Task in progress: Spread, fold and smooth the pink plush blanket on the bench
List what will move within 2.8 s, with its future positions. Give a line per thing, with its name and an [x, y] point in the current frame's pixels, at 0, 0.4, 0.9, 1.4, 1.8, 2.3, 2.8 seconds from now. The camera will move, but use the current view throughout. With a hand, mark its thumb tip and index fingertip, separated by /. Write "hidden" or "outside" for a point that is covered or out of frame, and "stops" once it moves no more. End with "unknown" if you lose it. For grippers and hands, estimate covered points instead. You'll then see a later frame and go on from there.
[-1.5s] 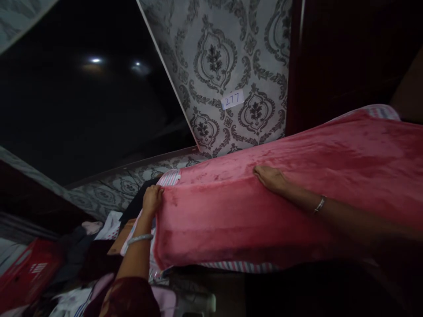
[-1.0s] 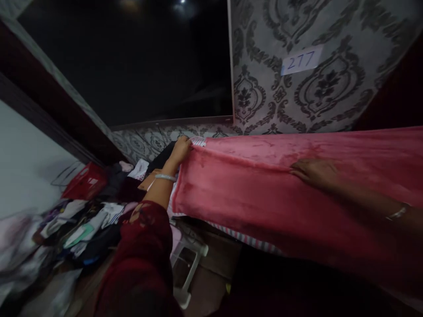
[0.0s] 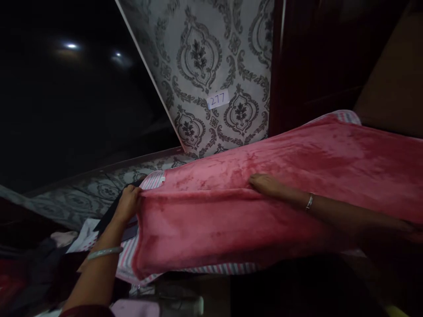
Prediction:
pink plush blanket: [291, 189] [289, 183] [288, 184] [292, 187] [291, 190] [287, 193] [302, 199]
left hand: [140, 196]/[144, 195] [142, 199]/[146, 197] [141, 197]/[145, 197] [137, 195]/[141, 194] [139, 197]/[144, 196] [140, 195]/[141, 194] [128, 196]/[128, 196]
right hand: [253, 184]/[253, 187] [255, 170]/[249, 170] [252, 187]/[251, 184] [255, 192]/[252, 193] [261, 174]/[258, 176] [255, 180]/[256, 179] [275, 167]/[274, 171]

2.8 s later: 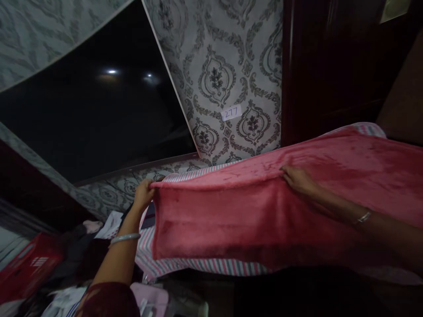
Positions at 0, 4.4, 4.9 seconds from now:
pink plush blanket: [304, 203] [260, 177] [264, 174]
right hand: [282, 174]/[281, 177] outside unknown

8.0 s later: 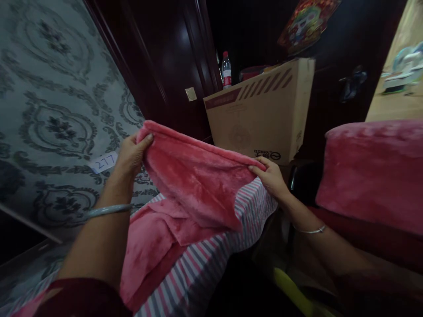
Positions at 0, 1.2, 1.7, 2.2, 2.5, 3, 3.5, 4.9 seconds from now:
pink plush blanket: [165, 220] [179, 194] [213, 187] [216, 198] [212, 201] [200, 205] [198, 198] hidden
right hand: [248, 168]/[250, 168] [257, 102]/[259, 100] [264, 137]/[267, 136] [255, 154]/[258, 155] [256, 156]/[260, 156] stops

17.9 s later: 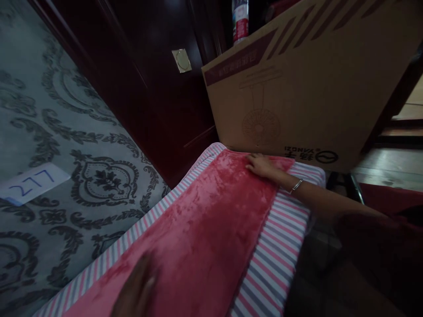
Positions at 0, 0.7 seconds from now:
right hand: [247, 166]/[245, 159] [217, 167]/[215, 163]

